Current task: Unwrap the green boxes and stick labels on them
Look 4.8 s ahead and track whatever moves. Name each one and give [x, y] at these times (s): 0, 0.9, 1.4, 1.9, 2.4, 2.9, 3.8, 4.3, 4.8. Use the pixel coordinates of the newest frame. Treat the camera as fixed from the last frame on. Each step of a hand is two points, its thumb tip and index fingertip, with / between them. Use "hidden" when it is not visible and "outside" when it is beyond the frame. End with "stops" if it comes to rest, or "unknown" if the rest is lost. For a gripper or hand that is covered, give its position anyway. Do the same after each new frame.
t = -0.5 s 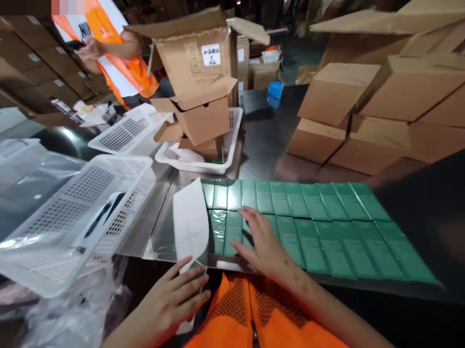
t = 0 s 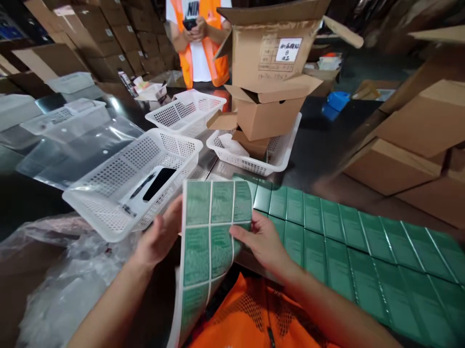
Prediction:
sheet of green labels: [211, 242] [219, 248] [209, 230] [171, 239] [210, 234] [207, 229] [202, 240] [199, 240] [185, 266]
green label: hidden hidden hidden hidden [234, 235] [233, 229] [224, 236] [216, 244] [221, 227]
green label: hidden hidden hidden hidden [211, 232] [210, 231] [203, 241] [200, 240] hidden
left hand: [167, 229]/[197, 205] [212, 234]/[212, 231] unknown
right hand: [226, 232]/[227, 224] [226, 241]/[223, 220] [270, 233]/[280, 239] [257, 259]/[260, 241] [235, 227]/[246, 218] [236, 225]/[238, 216] [229, 229]/[231, 203] [224, 239]/[221, 244] [233, 224]/[234, 230]

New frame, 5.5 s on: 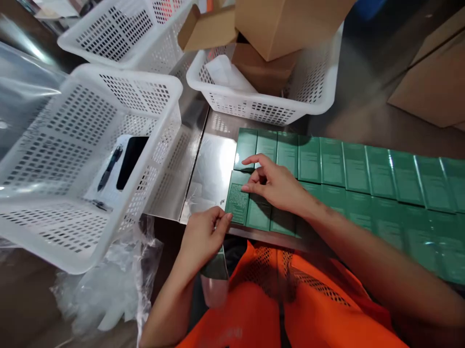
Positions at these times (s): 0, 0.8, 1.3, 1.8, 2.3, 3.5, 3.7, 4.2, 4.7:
sheet of green labels: [215, 277] [220, 284] [216, 256] [223, 235] [222, 238] [239, 302] [240, 299] [240, 294] [239, 293]
green label: hidden hidden hidden [225, 236] [234, 240] [264, 209] stops
green label: hidden hidden hidden [196, 236] [208, 241] [246, 257] [247, 255] [249, 252] [245, 252]
left hand: [231, 213]/[223, 230] [232, 212]/[222, 227] [193, 199]/[190, 226] [210, 228]/[194, 215] [210, 226]/[206, 226] [253, 222]/[245, 236] [253, 220]/[245, 235] [253, 219]/[246, 234] [244, 216]/[237, 230]
right hand: [242, 187]/[243, 167] [242, 189]/[245, 168] [229, 230]/[234, 191] [251, 225]/[245, 218] [252, 229]/[247, 232] [270, 192]/[274, 194] [268, 190]/[273, 194] [266, 191]/[270, 194] [267, 193]/[280, 177]

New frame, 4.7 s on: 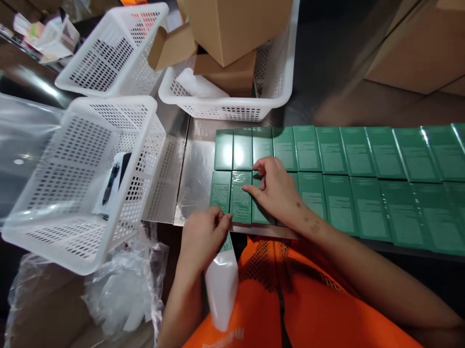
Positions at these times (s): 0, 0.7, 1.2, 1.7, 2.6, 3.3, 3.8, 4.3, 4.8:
sheet of green labels: [222, 280] [211, 249] [212, 250] [210, 259] [250, 286] [248, 277] [245, 266] [216, 221] [233, 238]
green label: [226, 244] [196, 244] [198, 235] [230, 221] [270, 204] [266, 202] [270, 199] stops
left hand: [226, 212]/[220, 225] [137, 235]/[152, 211] [172, 219]/[180, 193] [201, 219]/[190, 197] [260, 217]/[250, 233] [259, 216]/[253, 232] [230, 202]/[225, 215] [136, 215]/[155, 191] [203, 231]/[198, 226]
right hand: [247, 187]/[255, 171] [211, 237]/[209, 228] [220, 224]/[214, 227] [216, 279]/[223, 285] [275, 188]/[277, 189] [270, 186]/[273, 192] [273, 200]/[284, 187] [254, 232]/[263, 195] [272, 220]/[264, 220]

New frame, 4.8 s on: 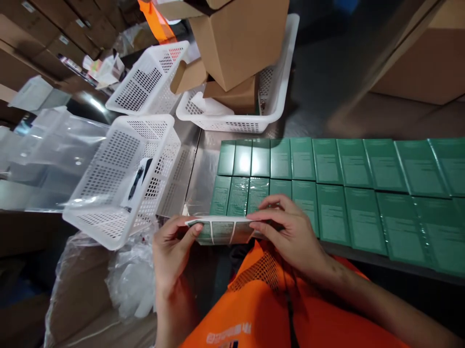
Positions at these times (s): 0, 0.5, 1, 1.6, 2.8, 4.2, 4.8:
sheet of green labels: [222, 230] [233, 230] [205, 260] [252, 291] [250, 239] [283, 298] [285, 296]
green label: [242, 232] [257, 232] [303, 217] [280, 210] [278, 201] stops
green label: hidden hidden hidden hidden [264, 240] [300, 214] [299, 215]
left hand: [199, 223]/[196, 219] [206, 214]/[205, 220] [212, 200]/[213, 216] [274, 222]/[266, 236] [204, 186]/[217, 209] [302, 224]/[289, 237] [299, 224]/[291, 236]
right hand: [255, 218]/[248, 217] [271, 222]/[263, 227] [324, 211]/[324, 215] [283, 194]/[284, 196] [265, 237]/[264, 220] [312, 195]/[316, 198] [307, 197]/[313, 201]

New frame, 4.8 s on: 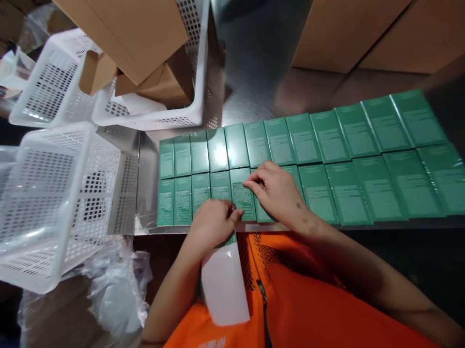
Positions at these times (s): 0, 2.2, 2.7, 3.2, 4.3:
sheet of green labels: [225, 282] [219, 188] hidden hidden [241, 300]
green label: hidden hidden hidden [281, 207] [267, 203]
right hand: [245, 182]/[249, 185] [189, 195]/[199, 201] [234, 269]/[234, 254] [290, 184]/[294, 185] [268, 185]/[272, 185]

